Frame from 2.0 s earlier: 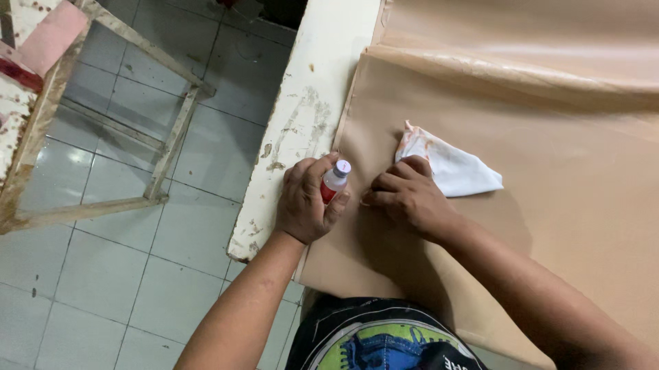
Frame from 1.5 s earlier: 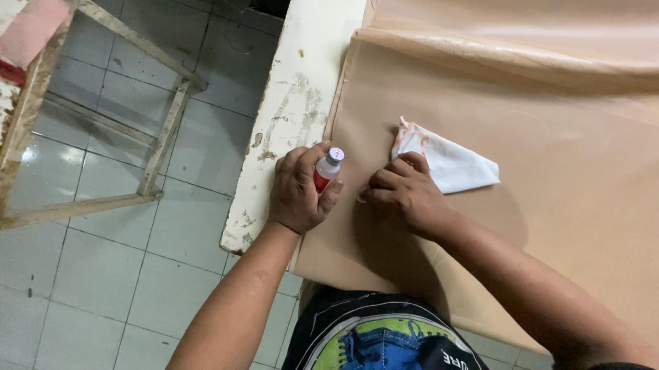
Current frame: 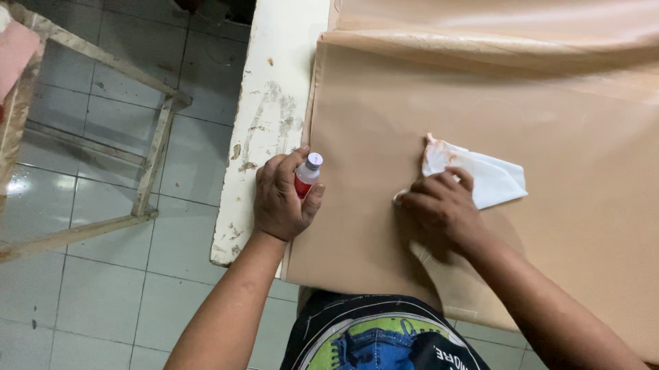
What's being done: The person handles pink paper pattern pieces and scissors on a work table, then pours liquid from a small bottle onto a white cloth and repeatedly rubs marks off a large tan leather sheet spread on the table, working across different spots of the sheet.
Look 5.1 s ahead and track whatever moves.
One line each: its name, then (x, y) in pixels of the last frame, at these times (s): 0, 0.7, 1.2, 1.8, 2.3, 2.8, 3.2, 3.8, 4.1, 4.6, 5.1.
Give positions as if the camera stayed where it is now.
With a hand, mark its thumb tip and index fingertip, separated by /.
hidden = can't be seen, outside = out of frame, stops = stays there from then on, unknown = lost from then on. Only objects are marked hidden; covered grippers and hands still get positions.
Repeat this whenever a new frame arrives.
small white bottle with red label: (308, 173) (303, 175) (304, 176) (307, 176) (310, 177) (311, 172) (297, 164) (431, 238) (453, 246) (469, 247) (458, 236)
white cloth: (476, 175) (511, 153) (533, 142) (474, 140) (497, 159) (446, 163) (577, 231) (462, 272) (465, 274) (453, 269) (441, 263)
left hand: (323, 183)/(301, 151) (318, 184)/(297, 154) (317, 186)/(297, 156) (321, 185)/(299, 154) (323, 188)/(303, 158) (323, 183)/(305, 153) (316, 170)/(295, 142) (424, 248)/(427, 222) (438, 253)/(457, 233) (451, 246)/(479, 231) (443, 240)/(466, 219)
right hand: (414, 197)/(406, 190) (430, 131)/(431, 125) (445, 113)/(447, 108) (381, 127)/(380, 122) (424, 141)/(427, 136) (363, 133)/(361, 129) (614, 221)/(612, 214) (465, 239)/(455, 225) (471, 242)/(456, 229) (459, 240)/(448, 224) (447, 232)/(438, 216)

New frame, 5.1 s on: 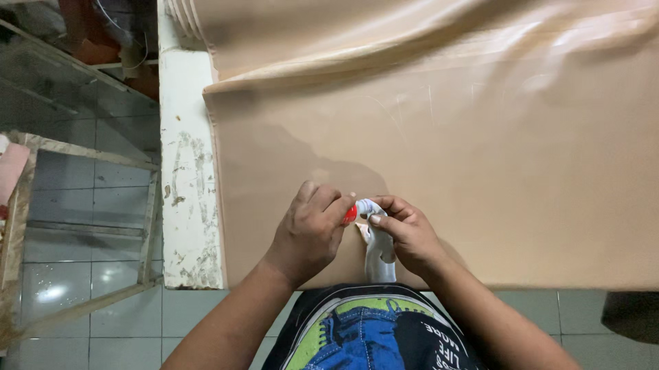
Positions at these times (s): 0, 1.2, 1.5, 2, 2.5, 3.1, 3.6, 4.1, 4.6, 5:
small white bottle with red label: (353, 212) (248, 168) (255, 171) (259, 170) (259, 165) (261, 164) (261, 165) (260, 166) stops
white cloth: (379, 247) (432, 160) (447, 134) (423, 126) (392, 148) (402, 166) (435, 176) (437, 180) (440, 186) (445, 189)
left hand: (344, 218)/(354, 195) (267, 164)/(245, 153) (271, 167)/(247, 154) (275, 166)/(249, 151) (276, 161)/(250, 146) (279, 161)/(254, 147) (278, 163)/(252, 149) (276, 164)/(251, 150) (274, 166)/(249, 151) (273, 169)/(249, 155)
right hand: (375, 217)/(366, 206) (376, 100)/(374, 93) (373, 91)/(372, 86) (346, 95)/(344, 88) (318, 171)/(310, 165) (325, 193)/(318, 188) (367, 206)/(359, 200) (360, 182)/(357, 177) (367, 172)/(367, 166) (372, 178)/(371, 173)

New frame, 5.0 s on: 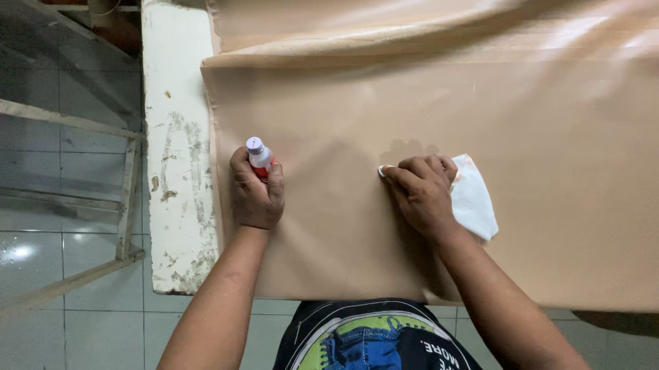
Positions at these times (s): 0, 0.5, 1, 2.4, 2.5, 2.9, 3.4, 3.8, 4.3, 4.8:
white cloth: (471, 197) (500, 198) (504, 204) (520, 205) (507, 196) (530, 175) (499, 152) (521, 134) (486, 125) (527, 165)
left hand: (279, 159)/(252, 141) (276, 159)/(249, 141) (273, 158)/(247, 142) (270, 165)/(243, 148) (270, 166)/(243, 149) (271, 169)/(246, 153) (272, 171)/(246, 156) (273, 172)/(247, 157) stops
right hand: (389, 177)/(389, 171) (416, 190)/(411, 184) (420, 217)/(414, 213) (446, 173)/(446, 166) (433, 179)/(431, 173) (442, 149)/(444, 144) (423, 140)/(420, 134) (431, 106)/(431, 101) (402, 112)/(400, 106) (445, 175)/(438, 169)

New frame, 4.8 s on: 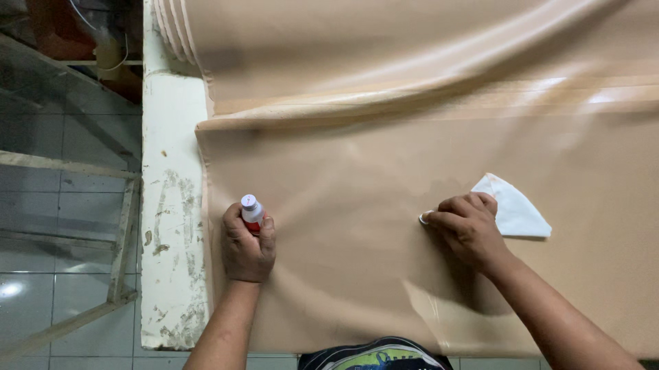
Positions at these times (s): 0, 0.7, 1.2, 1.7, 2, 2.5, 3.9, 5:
small white bottle with red label: (252, 214) (251, 212) (253, 211) (251, 197) (255, 190) (299, 241) (395, 272) (450, 298)
white cloth: (510, 209) (495, 170) (473, 164) (540, 241) (527, 262) (485, 253) (469, 303) (454, 306)
left hand: (269, 218)/(244, 204) (268, 217)/(242, 203) (269, 217)/(243, 202) (270, 201)/(242, 185) (273, 200)/(250, 180) (314, 251)/(295, 231) (397, 285)/(388, 257) (444, 309)/(454, 282)
right hand: (433, 217)/(426, 211) (421, 151)/(415, 147) (393, 144)/(391, 141) (466, 248)/(460, 243) (450, 233)/(449, 227) (402, 233)/(400, 230) (473, 266)/(468, 258) (449, 283)/(437, 271)

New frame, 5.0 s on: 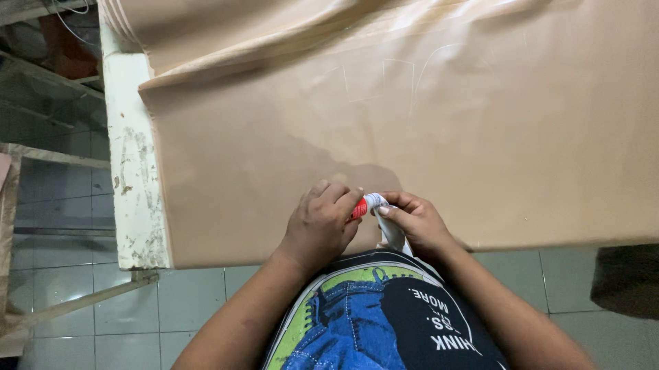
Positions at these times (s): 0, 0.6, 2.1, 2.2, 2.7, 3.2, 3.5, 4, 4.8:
small white bottle with red label: (360, 207) (362, 202) (332, 181) (295, 166) (269, 172) (271, 177) (272, 177) (273, 176) (278, 176)
white cloth: (391, 230) (389, 226) (413, 207) (433, 185) (461, 146) (454, 133) (436, 133) (473, 128) (439, 111)
left hand: (358, 217)/(361, 191) (363, 217)/(359, 195) (336, 193)/(329, 168) (311, 173)/(297, 151) (286, 170)/(262, 154) (287, 177)/(264, 161) stops
right hand: (384, 209)/(375, 202) (381, 210)/(372, 205) (404, 171)/(396, 168) (425, 137)/(420, 133) (414, 84)/(415, 80) (418, 68)/(419, 66) (391, 67)/(392, 64) (393, 107)/(392, 105) (359, 102)/(358, 98)

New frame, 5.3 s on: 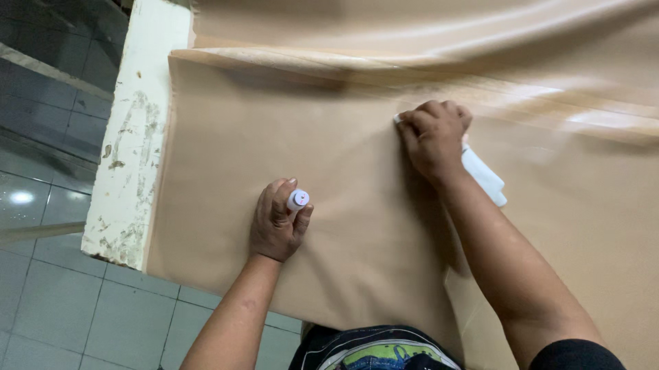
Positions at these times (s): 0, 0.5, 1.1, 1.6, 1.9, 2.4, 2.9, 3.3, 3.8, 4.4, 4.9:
small white bottle with red label: (298, 201) (298, 201) (295, 198) (291, 196) (291, 195) (291, 195) (288, 195) (285, 194) (284, 194) (282, 190) (283, 184)
white cloth: (481, 173) (471, 172) (483, 185) (521, 232) (498, 234) (495, 231) (510, 246) (539, 254) (533, 247) (576, 258) (552, 258)
left hand: (310, 203)/(292, 181) (312, 203)/(293, 181) (310, 199)/(290, 176) (309, 196)/(288, 173) (309, 195)/(289, 172) (308, 194)/(288, 170) (306, 196)/(286, 173) (303, 196)/(283, 173) (302, 195)/(282, 172) (302, 188)/(280, 163) (304, 180)/(283, 154)
right hand: (391, 119)/(391, 117) (382, 197)/(371, 190) (405, 214)/(389, 211) (433, 254)/(425, 247) (414, 245)/(404, 241) (407, 239)/(402, 236) (420, 248)/(419, 241) (446, 237)/(444, 230) (444, 226)/(442, 222) (491, 193)/(491, 188) (454, 235)/(451, 235)

